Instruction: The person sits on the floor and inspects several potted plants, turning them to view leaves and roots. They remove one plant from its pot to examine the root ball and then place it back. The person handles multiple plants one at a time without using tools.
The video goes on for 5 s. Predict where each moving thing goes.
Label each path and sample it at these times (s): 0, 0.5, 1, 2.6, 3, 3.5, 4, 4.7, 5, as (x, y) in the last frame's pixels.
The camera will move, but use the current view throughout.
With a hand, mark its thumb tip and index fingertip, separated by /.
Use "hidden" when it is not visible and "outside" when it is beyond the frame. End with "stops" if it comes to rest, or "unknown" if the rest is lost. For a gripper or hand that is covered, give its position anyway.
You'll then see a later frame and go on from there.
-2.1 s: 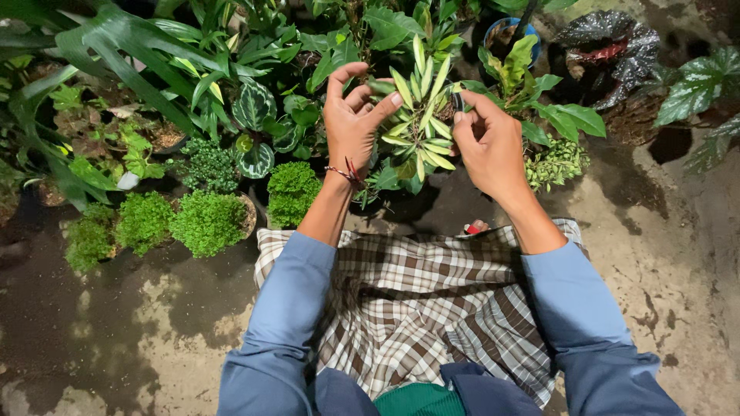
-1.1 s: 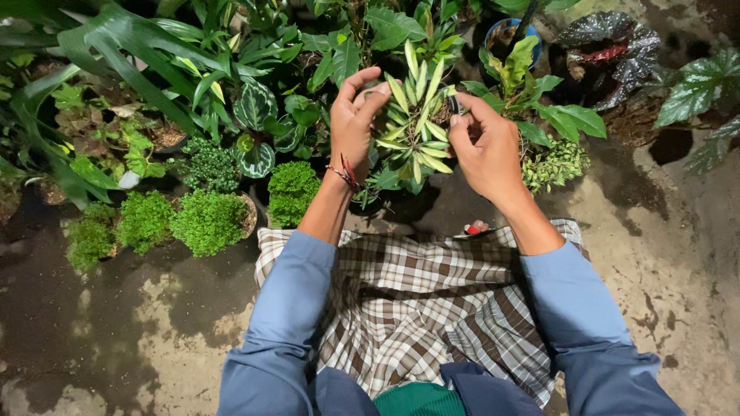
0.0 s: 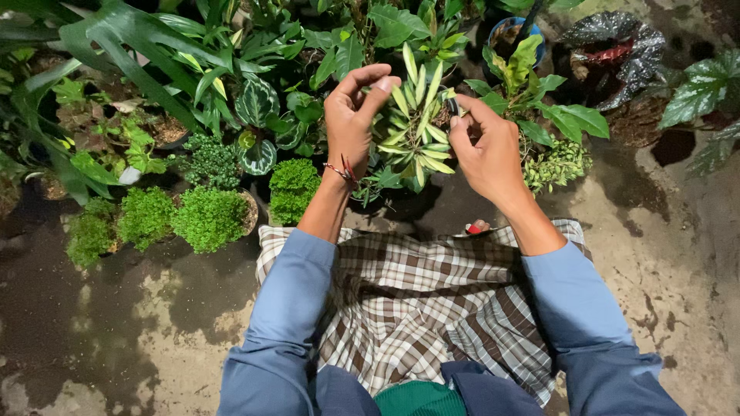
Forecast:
small potted plant with narrow pale yellow-green leaves: (417, 122) (419, 126) (454, 123) (458, 157) stops
pink, cream and green variegated plant in black hanging pot: hidden hidden hidden (432, 107) (439, 108) (444, 94) (453, 68) (387, 43) (405, 48)
left hand: (385, 82)/(387, 70) (393, 92)/(386, 69) (346, 78)/(353, 89) (379, 138)/(363, 116) (384, 140)/(369, 117) (429, 90)/(400, 83) (403, 85)/(405, 82) (354, 84)/(373, 76) (369, 90)/(375, 87)
right hand: (454, 120)/(455, 102) (454, 123)/(453, 105) (491, 114)/(477, 117) (456, 94)/(475, 87) (469, 45)/(466, 49) unknown

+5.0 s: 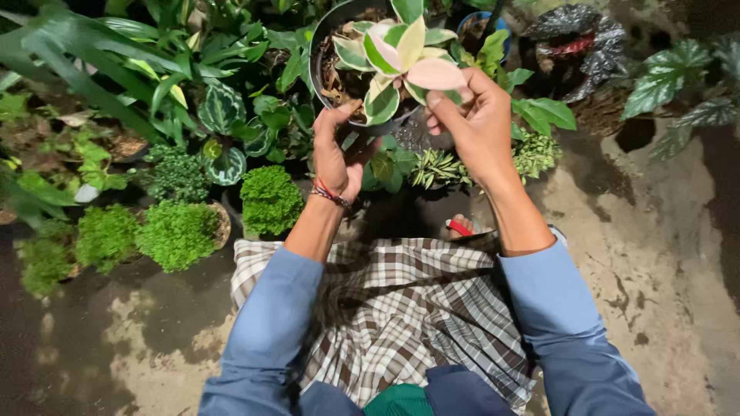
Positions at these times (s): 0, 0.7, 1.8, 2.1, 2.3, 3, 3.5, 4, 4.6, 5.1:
left hand: (340, 111)/(346, 105) (348, 114)/(328, 99) (355, 113)/(328, 95) (351, 111)/(324, 94) (354, 112)/(326, 92) (341, 103)/(314, 84) (339, 104)/(319, 88) (355, 114)/(308, 84) (362, 118)/(318, 88) (366, 117)/(320, 88)
right hand: (431, 95)/(435, 91) (428, 107)/(425, 100) (419, 106)/(420, 102) (430, 108)/(424, 111) (426, 102)/(423, 105) (454, 86)/(449, 76) (455, 92)/(451, 96) (405, 117)/(407, 126) (401, 124)/(398, 109) (398, 119)/(397, 108)

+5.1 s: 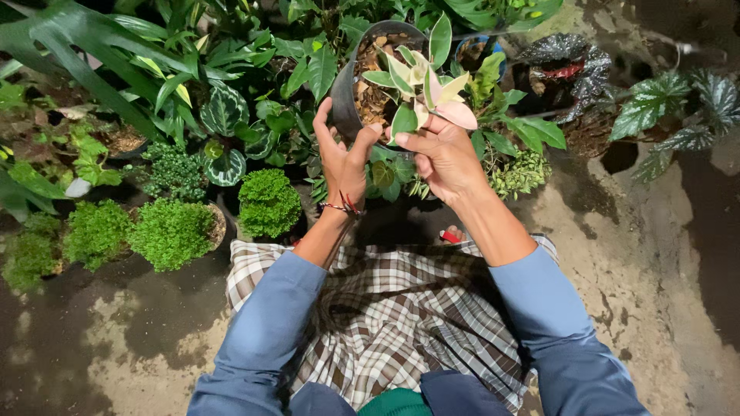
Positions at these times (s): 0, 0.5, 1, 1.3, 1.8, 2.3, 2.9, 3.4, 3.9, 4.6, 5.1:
pink, cream and green variegated plant in black hanging pot: (391, 86) (390, 88) (397, 90) (394, 89) (387, 85) (385, 99) (400, 108) (399, 111) (397, 119) (404, 132) (404, 135)
left hand: (373, 128)/(328, 100) (368, 127)/(329, 103) (378, 131)/(332, 98) (379, 130)/(331, 98) (350, 117)/(335, 106) (318, 97)/(347, 94) (327, 105)/(343, 100) (331, 107)/(349, 104) (322, 118)/(335, 103) (348, 112)/(359, 96) (351, 111)/(359, 98)
right hand: (403, 131)/(402, 121) (409, 128)/(404, 126) (413, 121)/(411, 125) (416, 119)/(416, 124) (428, 119)/(411, 122) (503, 86)/(486, 83) (459, 116)/(464, 97) (482, 92)/(465, 117) (481, 96)/(473, 119) (450, 117)/(458, 89) (435, 130)/(439, 120)

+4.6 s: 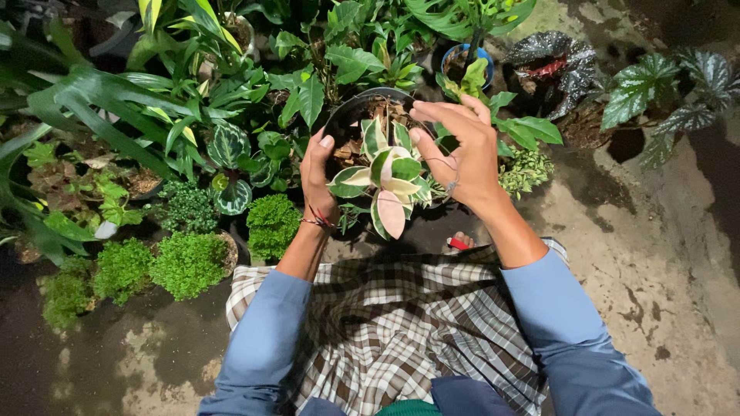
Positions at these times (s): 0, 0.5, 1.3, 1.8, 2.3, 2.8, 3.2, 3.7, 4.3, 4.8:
pink, cream and green variegated plant in black hanging pot: (377, 151) (379, 154) (379, 154) (379, 153) (379, 154) (379, 155) (379, 154) (367, 139) (367, 143) (370, 145)
left hand: (324, 140)/(336, 123) (327, 138)/(336, 125) (326, 140)/(335, 127) (326, 140)/(336, 129) (328, 141)/(336, 130) (328, 143)/(335, 131) (329, 143)/(335, 131) (312, 138)/(319, 130) (314, 142)/(321, 132) (318, 142)/(324, 134)
right hand: (415, 133)/(417, 107) (405, 146)/(408, 136) (412, 143)/(413, 139) (411, 144)/(413, 140) (413, 148)/(413, 142) (413, 146)/(412, 141) (414, 144)/(410, 139) (424, 133)/(424, 129) (421, 163)/(406, 146) (411, 155)/(417, 140)

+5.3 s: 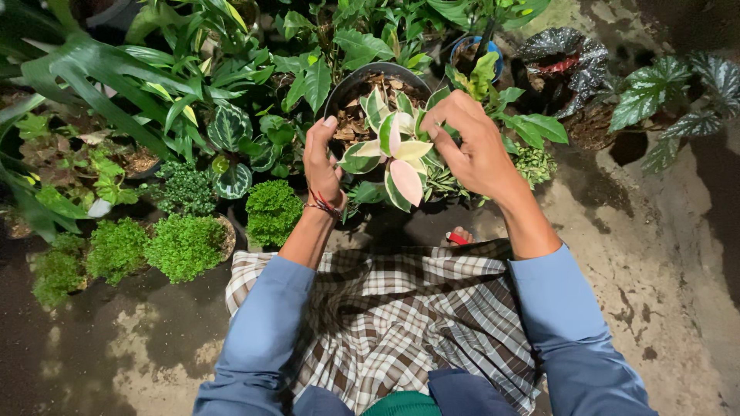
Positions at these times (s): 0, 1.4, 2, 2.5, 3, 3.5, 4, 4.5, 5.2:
pink, cream and green variegated plant in black hanging pot: (383, 127) (387, 129) (387, 131) (380, 124) (368, 115) (354, 110) (378, 120) (389, 127) (391, 139)
left hand: (327, 123)/(332, 116) (334, 126)/(339, 121) (335, 127)/(340, 122) (325, 125)/(333, 121) (315, 122)/(319, 115) (298, 120)/(311, 111) (323, 128)/(345, 123) (341, 135)/(347, 135) (345, 137)/(349, 133)
right hand: (435, 134)/(429, 127) (432, 126)/(439, 125) (425, 136)/(432, 131) (443, 114)/(453, 109) (401, 167)/(410, 189) (415, 174)/(408, 173) (435, 128)/(411, 145) (440, 129)/(420, 137) (429, 135)/(418, 139)

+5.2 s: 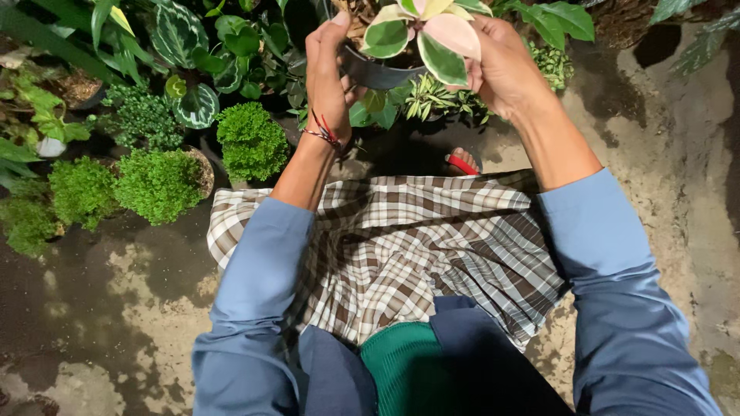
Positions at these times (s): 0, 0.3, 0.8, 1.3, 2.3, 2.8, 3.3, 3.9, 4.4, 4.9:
pink, cream and green variegated plant in black hanging pot: (399, 25) (408, 16) outside (413, 1) outside outside outside outside hidden hidden
left hand: (337, 25)/(339, 17) (314, 9)/outside outside outside outside outside outside outside outside (322, 21)/(331, 17)
right hand: (455, 19)/(437, 26) outside outside/(429, 7) (426, 7)/(419, 15) outside/(442, 1) outside outside outside outside (394, 58)/(386, 21)

